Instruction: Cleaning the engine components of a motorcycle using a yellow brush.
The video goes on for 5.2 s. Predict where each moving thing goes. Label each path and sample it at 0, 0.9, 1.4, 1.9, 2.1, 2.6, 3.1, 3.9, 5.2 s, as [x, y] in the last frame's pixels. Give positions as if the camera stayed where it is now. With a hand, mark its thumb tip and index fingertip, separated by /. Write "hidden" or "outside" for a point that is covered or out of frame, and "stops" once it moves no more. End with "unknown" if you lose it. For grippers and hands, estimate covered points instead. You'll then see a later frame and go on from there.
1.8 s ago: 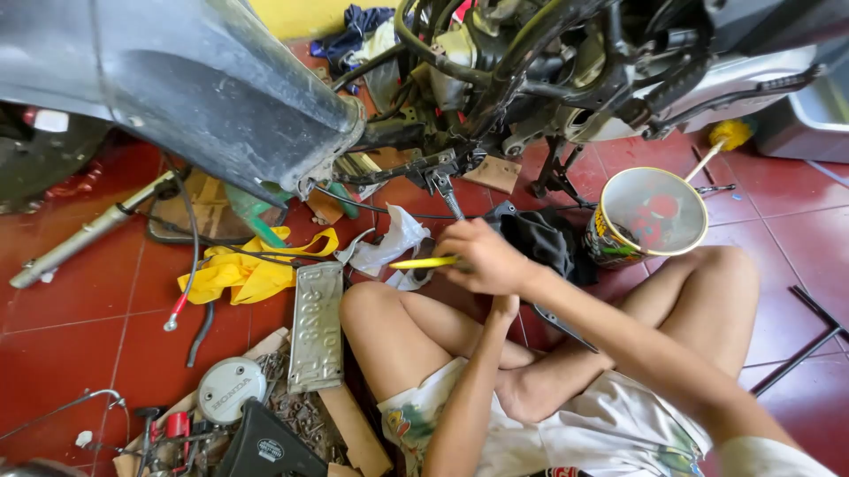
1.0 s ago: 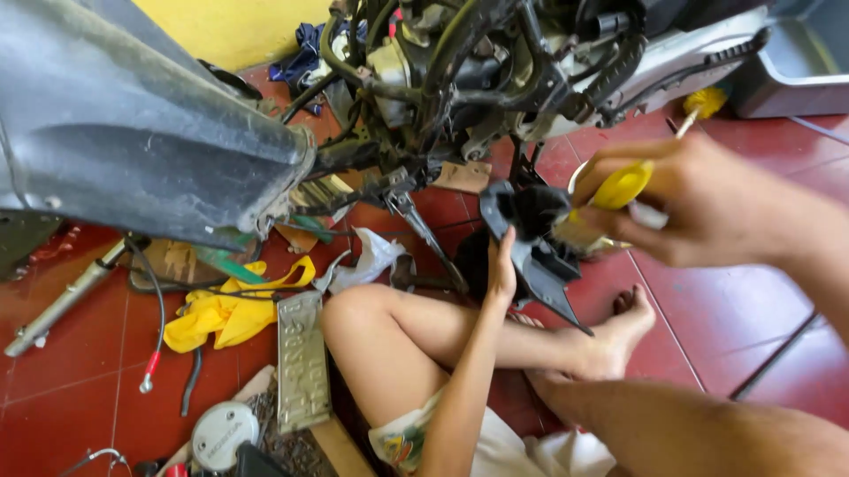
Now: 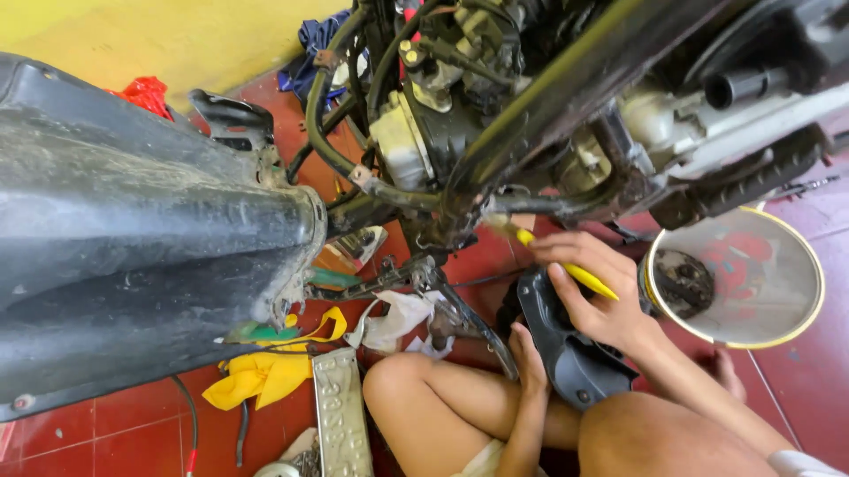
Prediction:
yellow-handled paintbrush: [554, 256] [558, 221] [579, 215] [590, 234] [573, 226] [575, 222] [560, 221] [567, 223] [584, 215]
left hand: [514, 318]/[537, 302] [489, 272]/[480, 246] [496, 201]/[454, 183] [474, 193]/[450, 189] [477, 189]/[449, 186] [494, 194]/[459, 189] [460, 217]/[440, 197] [476, 212]/[441, 163] [480, 210]/[443, 161]
right hand: [551, 266]/[532, 259] [565, 240]/[546, 211] [582, 234]/[566, 210] [600, 250]/[585, 227] [583, 231]/[566, 215] [579, 223]/[565, 209] [564, 229]/[545, 213] [573, 230]/[554, 210] [614, 214]/[601, 213]

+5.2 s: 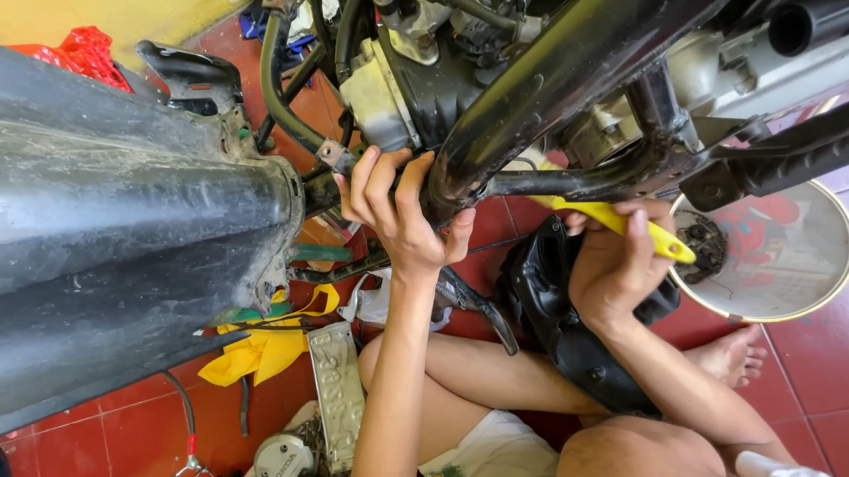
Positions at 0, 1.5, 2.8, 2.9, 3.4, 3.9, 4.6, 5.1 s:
yellow-handled paintbrush: [597, 212] [588, 233] [634, 265] [660, 261] [655, 270] [648, 266] [667, 258] [676, 252]
left hand: [474, 221]/[429, 159] [471, 222]/[427, 160] [489, 212]/[432, 144] [517, 200]/[448, 104] [627, 105]/[546, 73] [631, 101]/[555, 73] [619, 98]/[552, 69] [612, 100]/[544, 70]
right hand: [633, 213]/[616, 209] [580, 236]/[582, 240] [642, 269]/[638, 278] [659, 278]/[656, 286] [654, 285]/[655, 291] [647, 273]/[644, 281] [664, 264]/[658, 274] [673, 258]/[666, 271]

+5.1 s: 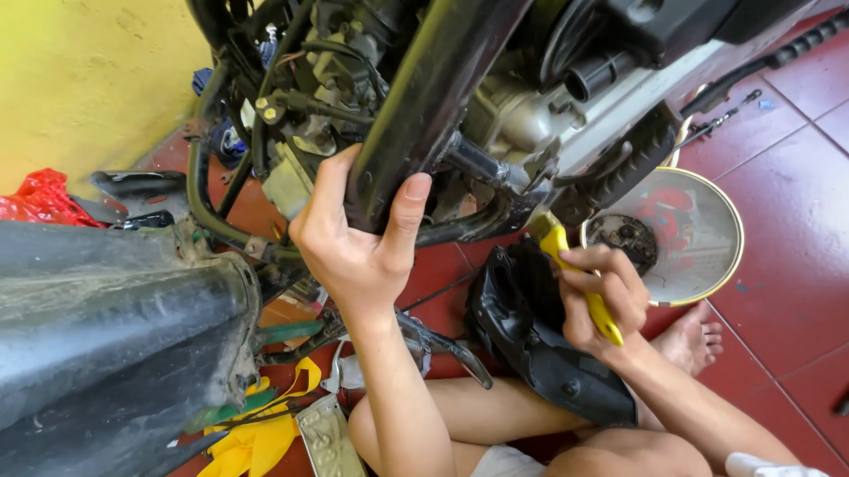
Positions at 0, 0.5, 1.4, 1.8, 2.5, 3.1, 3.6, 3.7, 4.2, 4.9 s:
yellow-handled paintbrush: [568, 265] [552, 278] [556, 257] [543, 288] [543, 284] [552, 282] [551, 284] [562, 276] [553, 280] [566, 270]
right hand: [567, 271]/[566, 283] [555, 280]/[556, 292] [557, 267]/[557, 275] [557, 292]/[554, 298] [544, 292]/[546, 300] [551, 289]/[551, 294] [556, 291]/[558, 298] [557, 288]/[557, 292] [562, 288]/[559, 293] [564, 284]/[560, 287]

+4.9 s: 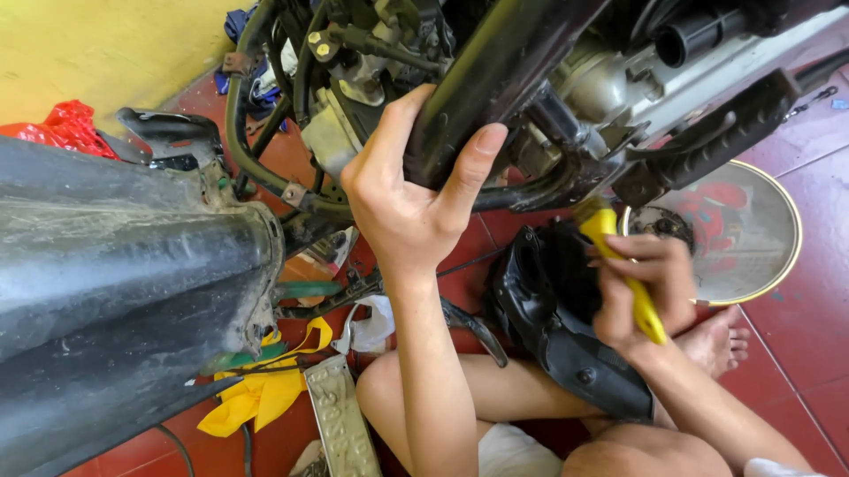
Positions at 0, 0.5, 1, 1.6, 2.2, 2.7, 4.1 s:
yellow-handled paintbrush: [614, 252] [609, 263] [542, 258] [517, 250] [518, 246] [518, 242] [521, 237]
right hand: [610, 266]/[605, 269] [613, 271]/[609, 278] [542, 259]/[542, 268] [516, 242]/[511, 247] [516, 243]/[511, 247] [519, 240]/[513, 246] [518, 233]/[517, 240]

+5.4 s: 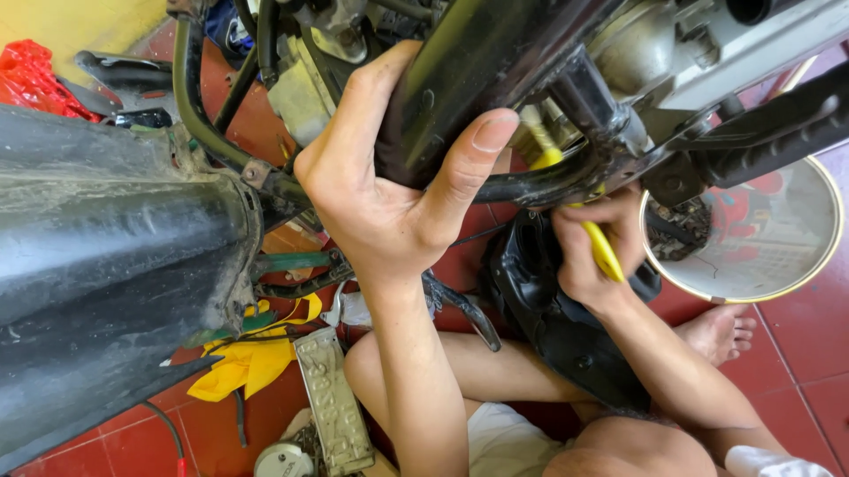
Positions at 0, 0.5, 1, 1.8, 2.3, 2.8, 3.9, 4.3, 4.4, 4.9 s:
yellow-handled paintbrush: [578, 212] [563, 220] [553, 219] [576, 208] [576, 208] [574, 207] [576, 213] [571, 212] [562, 212] [565, 200]

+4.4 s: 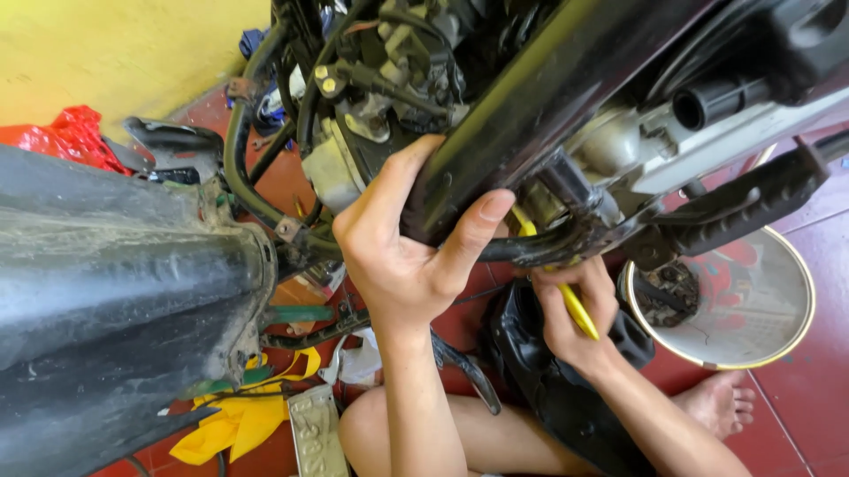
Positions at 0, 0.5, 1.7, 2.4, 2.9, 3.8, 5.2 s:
yellow-handled paintbrush: [552, 272] [554, 262] [541, 267] [535, 283] [544, 266] [575, 258] [506, 274]
right hand: [552, 270]/[550, 284] [557, 272]/[552, 281] [542, 273]/[542, 277] [535, 310]/[536, 312] [529, 269]/[542, 259] [591, 267]/[596, 220] [512, 269]/[500, 241]

